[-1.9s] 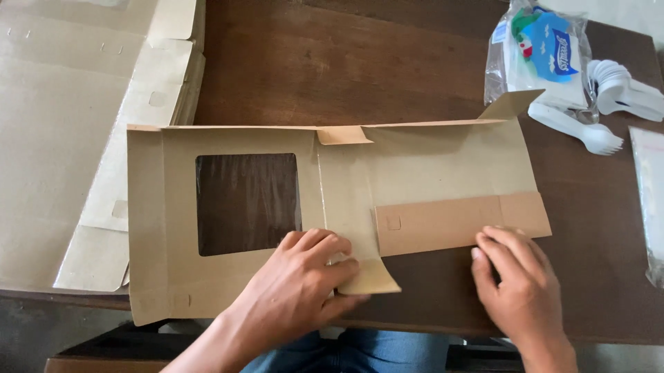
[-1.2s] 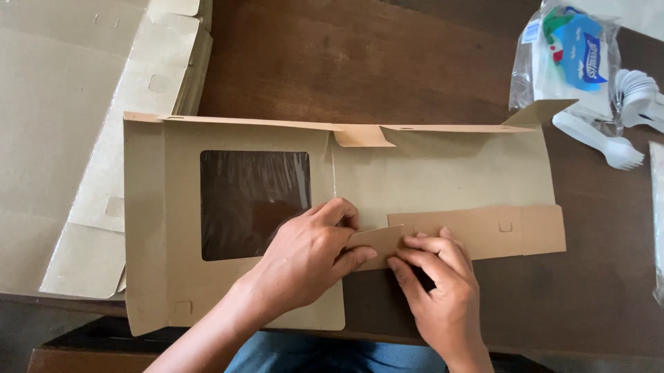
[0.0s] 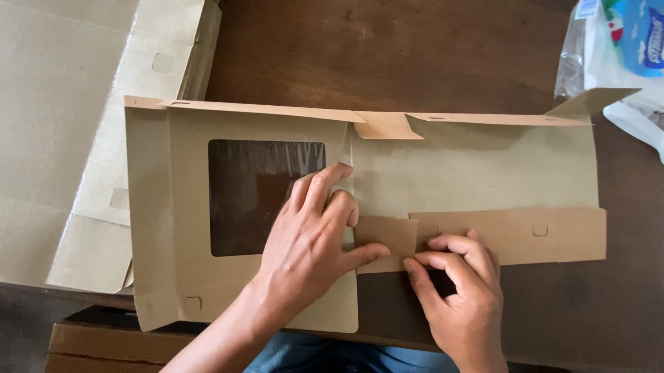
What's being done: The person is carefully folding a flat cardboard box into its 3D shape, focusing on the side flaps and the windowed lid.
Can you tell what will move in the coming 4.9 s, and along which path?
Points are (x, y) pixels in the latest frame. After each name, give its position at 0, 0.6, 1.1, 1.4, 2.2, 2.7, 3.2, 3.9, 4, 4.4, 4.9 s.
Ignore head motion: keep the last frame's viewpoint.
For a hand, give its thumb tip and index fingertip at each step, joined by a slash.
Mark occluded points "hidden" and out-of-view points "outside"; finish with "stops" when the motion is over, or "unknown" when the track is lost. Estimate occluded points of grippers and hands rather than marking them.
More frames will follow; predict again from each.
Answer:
brown cardboard box with window: (363, 202) (365, 202) (381, 197) (383, 198) (365, 209) (358, 208) stops
left hand: (385, 251)/(343, 225) (384, 249)/(359, 205) (376, 249)/(409, 227) (382, 249)/(405, 229) (395, 228)/(390, 227) (390, 227)/(386, 225) stops
right hand: (412, 259)/(418, 259) (409, 257)/(416, 255) (413, 255)/(424, 237) (411, 257)/(414, 241) (384, 292)/(368, 272) (379, 294)/(358, 272) (425, 291)/(401, 269) (377, 298)/(353, 273) (386, 298)/(362, 274) (427, 296)/(402, 268) (375, 299)/(357, 272)

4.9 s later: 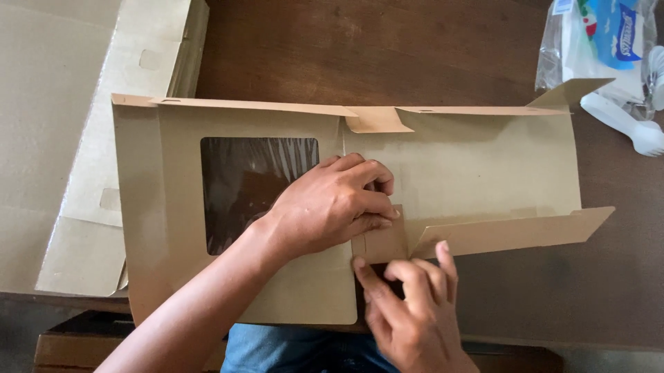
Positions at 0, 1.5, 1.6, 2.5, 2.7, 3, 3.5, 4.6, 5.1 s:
brown cardboard box with window: (359, 200) (367, 201) (368, 201) (483, 226) (483, 227) (470, 221) (469, 221) (474, 223) (473, 217)
left hand: (388, 219)/(387, 217) (302, 341)/(309, 270) (302, 343)/(308, 272) (407, 346)/(414, 280) (386, 350)/(400, 289) (343, 343)/(357, 293) (313, 331)/(311, 296) (314, 324)/(312, 302) (314, 308)/(313, 295)
right hand: (378, 288)/(359, 262) (538, 250)/(535, 240) (557, 263)/(548, 259) (540, 349)/(551, 314) (444, 341)/(450, 309) (435, 340)/(439, 304) (457, 343)/(443, 300) (486, 295)/(459, 294) (484, 295)/(454, 287)

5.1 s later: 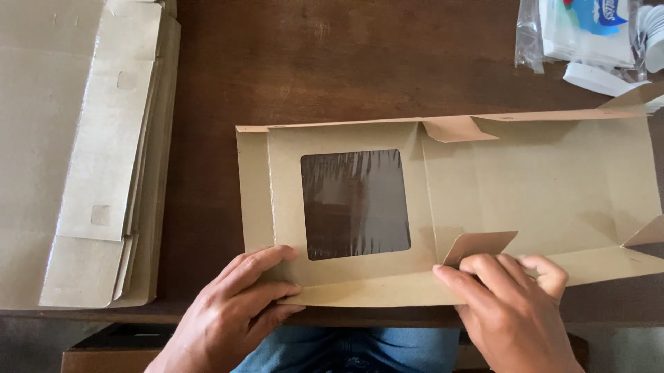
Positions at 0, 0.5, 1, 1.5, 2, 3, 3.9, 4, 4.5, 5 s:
brown cardboard box with window: (450, 202) (449, 185) (449, 177) (442, 174) (460, 167) (464, 177) (457, 178) (458, 176) (452, 171) (449, 169)
left hand: (296, 305)/(296, 293) (291, 273)/(290, 274) (293, 270)/(292, 265) (288, 258)/(285, 256) (284, 238)/(281, 237) (297, 235)/(277, 232) (294, 230)/(274, 225) (293, 229)/(275, 223) (293, 230)/(290, 216) (287, 230)/(304, 219)
right hand: (472, 281)/(440, 274) (456, 262)/(441, 262) (449, 259)/(436, 254) (438, 256)/(430, 251) (423, 231)/(438, 245) (411, 224)/(431, 198) (408, 215)/(424, 185) (408, 214)/(422, 184) (409, 214)/(409, 190) (407, 212)/(403, 194)

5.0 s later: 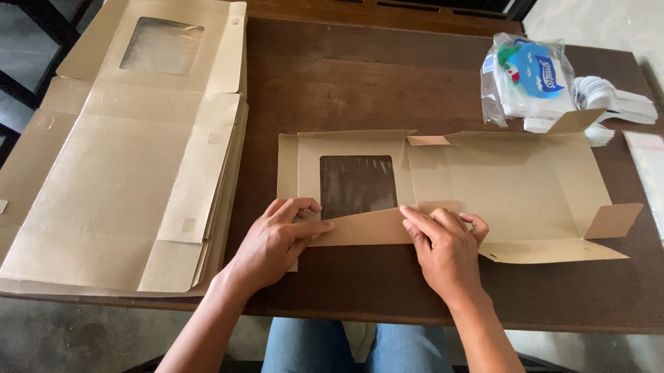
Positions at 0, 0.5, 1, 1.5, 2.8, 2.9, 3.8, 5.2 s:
left hand: (316, 235)/(328, 228) (325, 242)/(327, 233) (305, 234)/(332, 231) (292, 237)/(329, 230) (288, 239)/(328, 230) (287, 241)/(327, 230) (310, 234)/(328, 226) (425, 287)/(423, 239)
right hand: (407, 224)/(403, 211) (405, 225)/(404, 216) (401, 245)/(392, 236) (364, 263)/(350, 242) (392, 254)/(380, 243) (400, 256)/(390, 242) (428, 257)/(409, 237) (447, 252)/(422, 230)

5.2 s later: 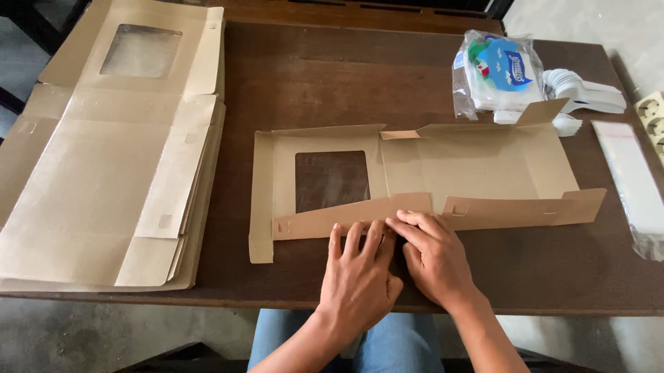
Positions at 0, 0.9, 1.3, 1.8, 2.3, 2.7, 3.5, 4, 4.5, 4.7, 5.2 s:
brown cardboard box with window: (408, 178) (405, 179) (404, 179) (398, 178) stops
left hand: (391, 273)/(388, 226) (302, 277)/(297, 232) (278, 262)/(284, 238) (256, 247)/(281, 232) (258, 241)/(277, 231) (259, 243)/(278, 230) (259, 245)/(279, 230) (260, 244)/(279, 230) (261, 243)/(276, 225) (263, 241)/(272, 218) (263, 251)/(268, 220)
right hand: (414, 240)/(390, 219) (414, 237)/(390, 222) (412, 238)/(390, 223) (372, 243)/(360, 222) (282, 260)/(273, 239) (302, 261)/(294, 239) (387, 251)/(370, 234) (398, 251)/(386, 233) (394, 247)/(389, 230) stops

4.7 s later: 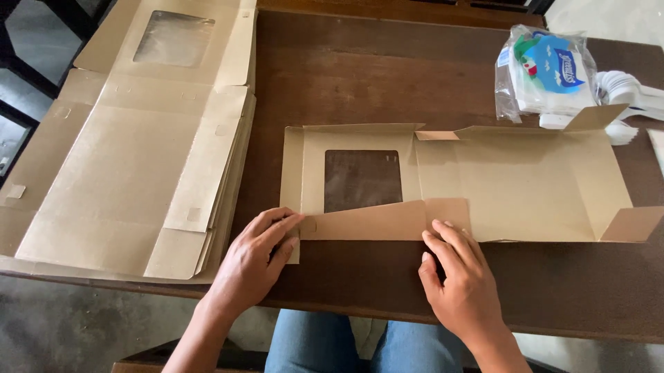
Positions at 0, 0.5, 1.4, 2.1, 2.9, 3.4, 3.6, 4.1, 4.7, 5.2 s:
brown cardboard box with window: (441, 182) (438, 182) (428, 184) (419, 184) (412, 180) (413, 181) (414, 182) (414, 182) stops
left hand: (292, 240)/(302, 217) (293, 250)/(299, 219) (276, 234)/(277, 234) (282, 231)/(279, 232) (281, 228)/(277, 223) (280, 230)/(284, 213) (278, 233)/(286, 221) (280, 234)/(285, 224) (285, 271)/(287, 234) (296, 265)/(291, 233)
right hand: (429, 255)/(425, 234) (428, 255)/(425, 234) (419, 252)/(421, 220) (312, 230)/(309, 214) (290, 223)/(296, 222) (293, 221)/(298, 219) (294, 222)/(297, 215) (303, 223)/(295, 224) (317, 226)/(295, 224) (317, 231)/(294, 224)

